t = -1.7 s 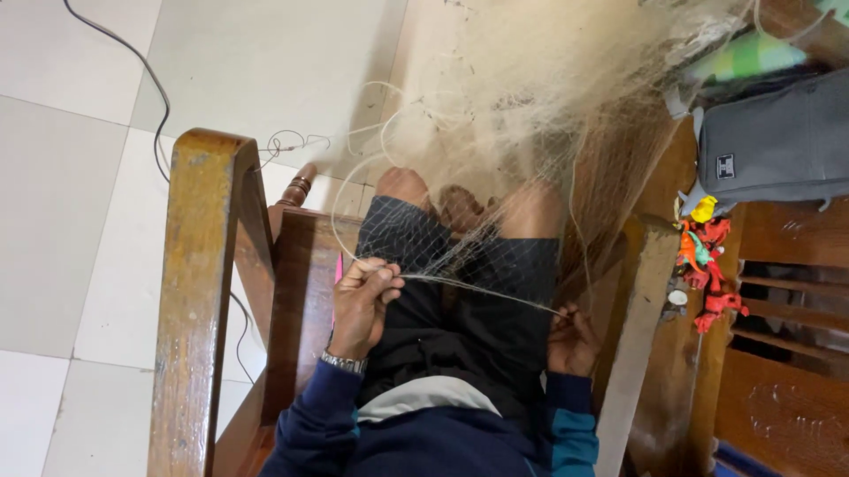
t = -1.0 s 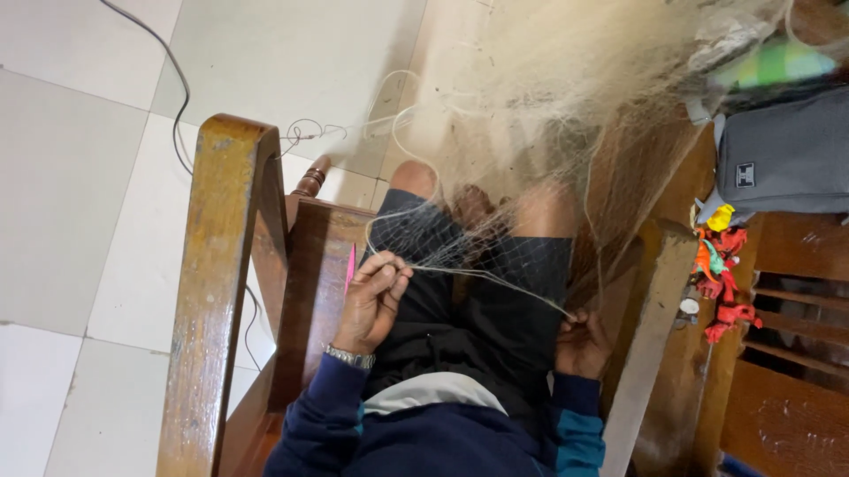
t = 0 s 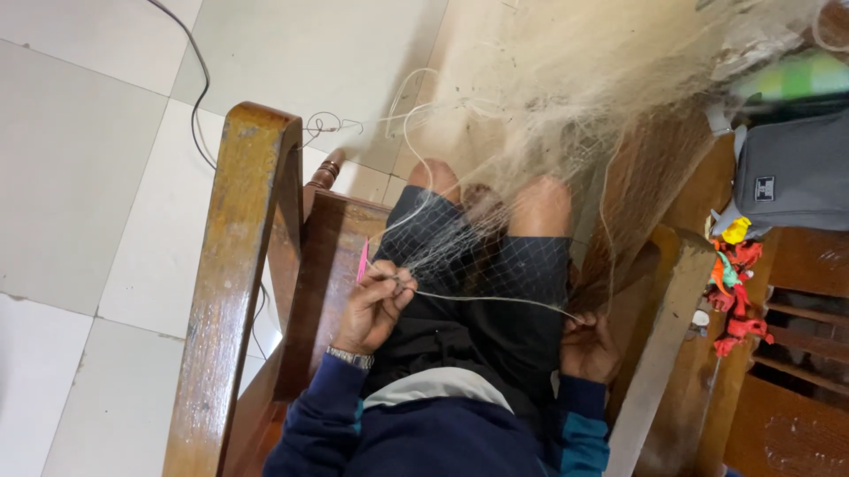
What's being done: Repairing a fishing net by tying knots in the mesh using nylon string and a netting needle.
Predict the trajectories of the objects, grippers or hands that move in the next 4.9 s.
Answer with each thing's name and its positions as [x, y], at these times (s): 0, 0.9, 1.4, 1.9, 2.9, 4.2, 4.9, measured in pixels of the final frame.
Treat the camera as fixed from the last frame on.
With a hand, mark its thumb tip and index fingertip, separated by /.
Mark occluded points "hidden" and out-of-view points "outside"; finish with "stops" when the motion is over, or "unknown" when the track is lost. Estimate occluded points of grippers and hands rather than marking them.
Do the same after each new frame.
pale nylon fishing net: [568, 95] [569, 100] [561, 94] [558, 94] [610, 71] [644, 47] [618, 58]
left hand: [394, 281]/[394, 274] [385, 281]/[381, 274] [398, 293]/[396, 278] [389, 292]/[373, 283] [347, 189]/[341, 187] [189, 20]/outside [413, 218]/[456, 220]
right hand: [599, 317]/[598, 319] [595, 314]/[596, 316] [594, 313]/[592, 320] [596, 314]/[597, 328] [617, 303]/[601, 303] [566, 281]/[566, 274] [542, 224]/[547, 220]

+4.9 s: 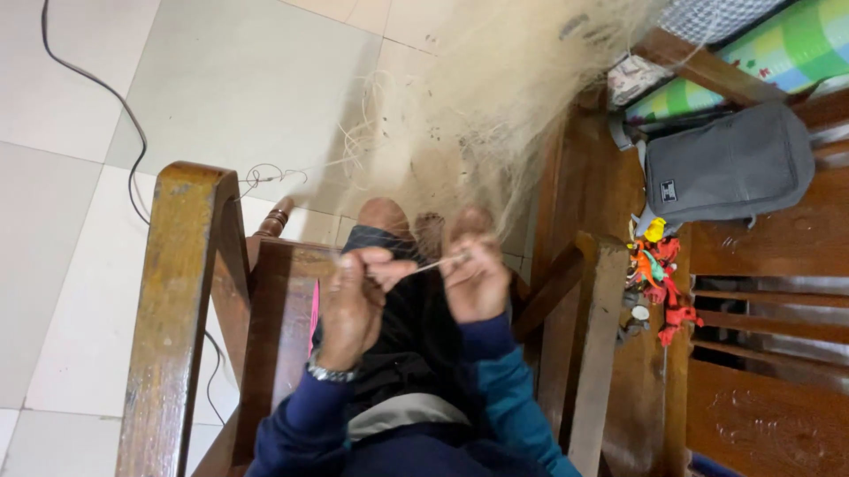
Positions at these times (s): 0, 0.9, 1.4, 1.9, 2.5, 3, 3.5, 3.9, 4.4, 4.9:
pale nylon fishing net: [504, 99] [498, 111] [492, 115] [492, 116] [497, 116] [508, 117] [504, 117] [509, 117] [499, 119] [498, 118]
left hand: [345, 256]/[387, 253] [215, 175]/[252, 186] [239, 198]/[275, 208] [258, 201]/[288, 211] [255, 185]/[280, 192] [301, 181]/[307, 179] [430, 278]/[428, 280] [417, 271]/[418, 279] [361, 272]/[362, 269] [365, 275]/[364, 273]
right hand: [472, 246]/[476, 242] [532, 333]/[543, 340] [529, 345]/[540, 354] [536, 348]/[542, 353] [533, 342]/[532, 342] [532, 342]/[531, 346] [529, 349]/[527, 352] [533, 345]/[534, 362] [535, 347]/[540, 362] [538, 350]/[542, 361]

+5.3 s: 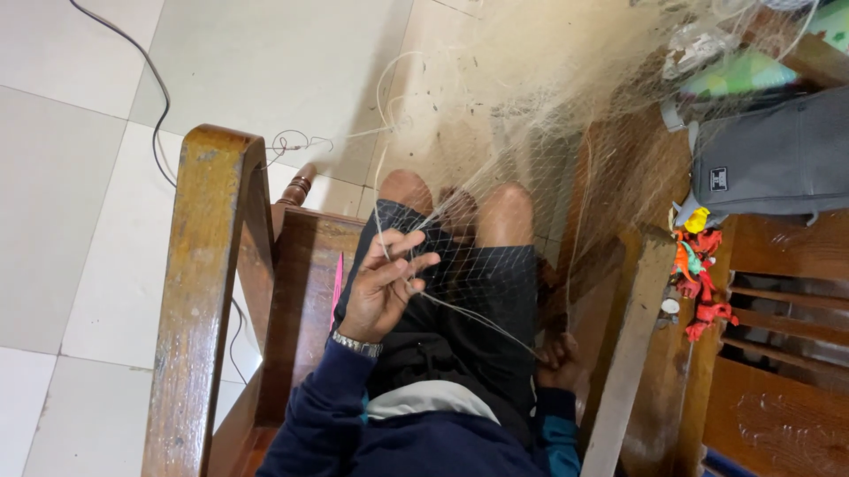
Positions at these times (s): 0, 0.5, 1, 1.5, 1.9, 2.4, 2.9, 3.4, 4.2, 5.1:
pale nylon fishing net: [547, 90] [543, 90] [546, 88] [551, 91] [559, 83] [560, 80] [558, 88] [562, 88] [583, 62] [535, 57]
left hand: [404, 262]/[401, 239] [403, 264]/[400, 250] [379, 252]/[365, 244] [369, 237]/[360, 225] [326, 124]/[303, 111] [443, 248]/[461, 247] [351, 249]/[368, 248] [354, 279]/[360, 273] [243, 273]/[247, 270] [240, 277]/[249, 269]
right hand: [566, 336]/[566, 342] [566, 337]/[565, 341] [567, 338]/[566, 342] [566, 335]/[559, 334] [568, 301]/[559, 302] [491, 269]/[488, 270] [559, 281]/[571, 283] [552, 286]/[563, 278] [475, 193]/[466, 138] [408, 224]/[381, 183]

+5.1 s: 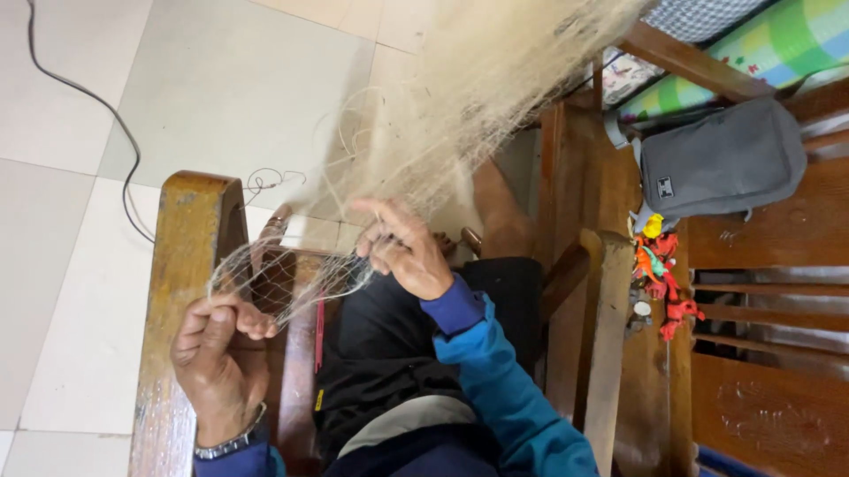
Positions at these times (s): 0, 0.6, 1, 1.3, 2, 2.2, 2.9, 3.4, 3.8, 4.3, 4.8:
pale nylon fishing net: [478, 86] [504, 101] [509, 100] [496, 107] [519, 94] [523, 91] [519, 63] [533, 45] [507, 74] [518, 55] [504, 85]
left hand: [221, 310]/[229, 302] [78, 205]/[77, 208] [75, 189]/[68, 188] [100, 141]/[101, 134] [429, 267]/[448, 255] [413, 269]/[426, 264] [381, 246]/[394, 241] [332, 215]/[340, 202] [300, 178]/[306, 177] [255, 145]/[251, 134] [281, 139]/[268, 127]
right hand: [381, 245]/[352, 209] [547, 288]/[559, 283] [537, 306]/[550, 304] [512, 334]/[521, 324] [444, 289]/[459, 289] [469, 293]/[487, 290] [542, 250]/[550, 246] [574, 217]/[568, 229] [553, 278]/[548, 286] [543, 283]/[552, 285] [534, 287]/[542, 291]

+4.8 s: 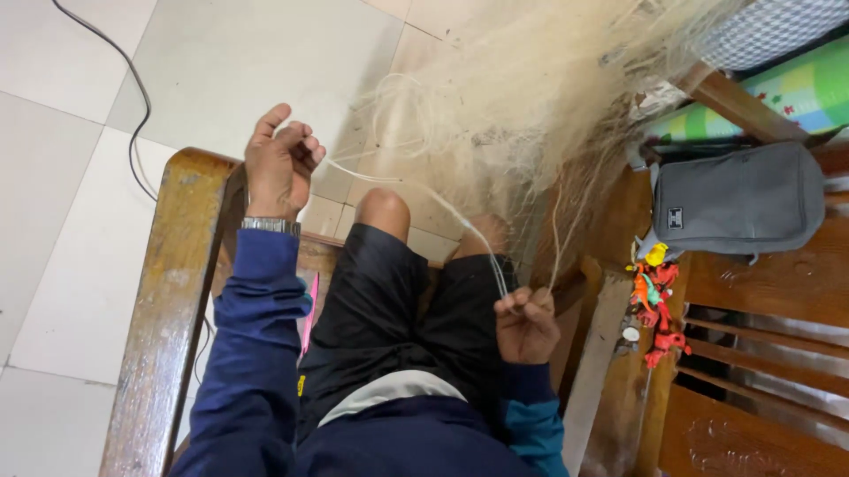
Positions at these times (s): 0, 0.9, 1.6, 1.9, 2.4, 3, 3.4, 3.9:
pale nylon fishing net: [531, 103] [540, 100] [540, 84] [548, 93] [553, 98] [554, 93] [551, 99] [538, 98]
left hand: [297, 125]/[284, 110] [447, 269]/[463, 278] [284, 178]/[303, 197] [284, 147]/[299, 159] [294, 124]/[296, 127] [463, 292]/[473, 261] [375, 262]/[409, 276] [325, 250]/[358, 252]
right hand: [528, 308]/[535, 313] [465, 300]/[472, 306] [525, 246]/[518, 242] [536, 298]/[529, 294] [539, 311]/[540, 317] [470, 276]/[475, 288] [524, 255]/[507, 267] [576, 237]/[558, 236]

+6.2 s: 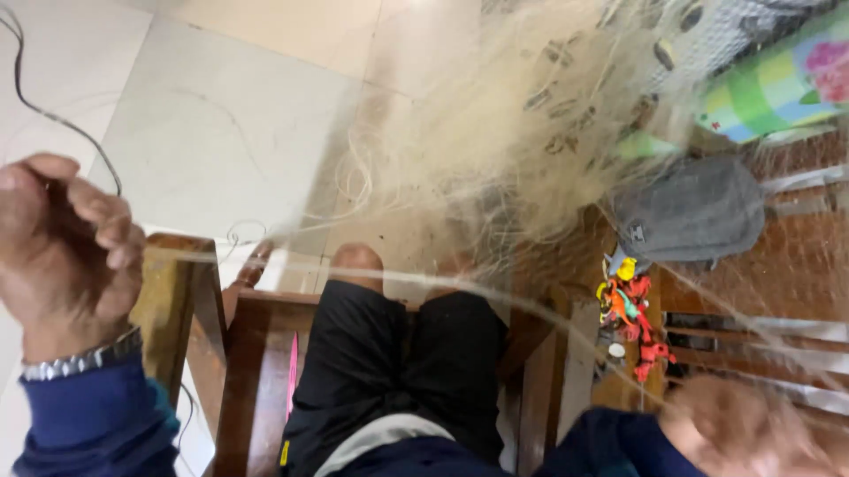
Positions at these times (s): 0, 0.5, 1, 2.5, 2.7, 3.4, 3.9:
pale nylon fishing net: [524, 133] [513, 112] [528, 136] [546, 139] [540, 141] [545, 125] [530, 115]
left hand: [11, 175]/[55, 173] [140, 156]/[138, 172] [162, 151]/[164, 167] [173, 102]/[220, 85] [173, 95]/[211, 88] [228, 70]/[251, 74] [242, 87]/[244, 94]
right hand: [749, 384]/[792, 384] [570, 301]/[575, 294] [674, 361]/[689, 353] [626, 211]/[627, 215] [671, 262]/[702, 235] [712, 460]/[694, 458] [643, 336]/[647, 325]

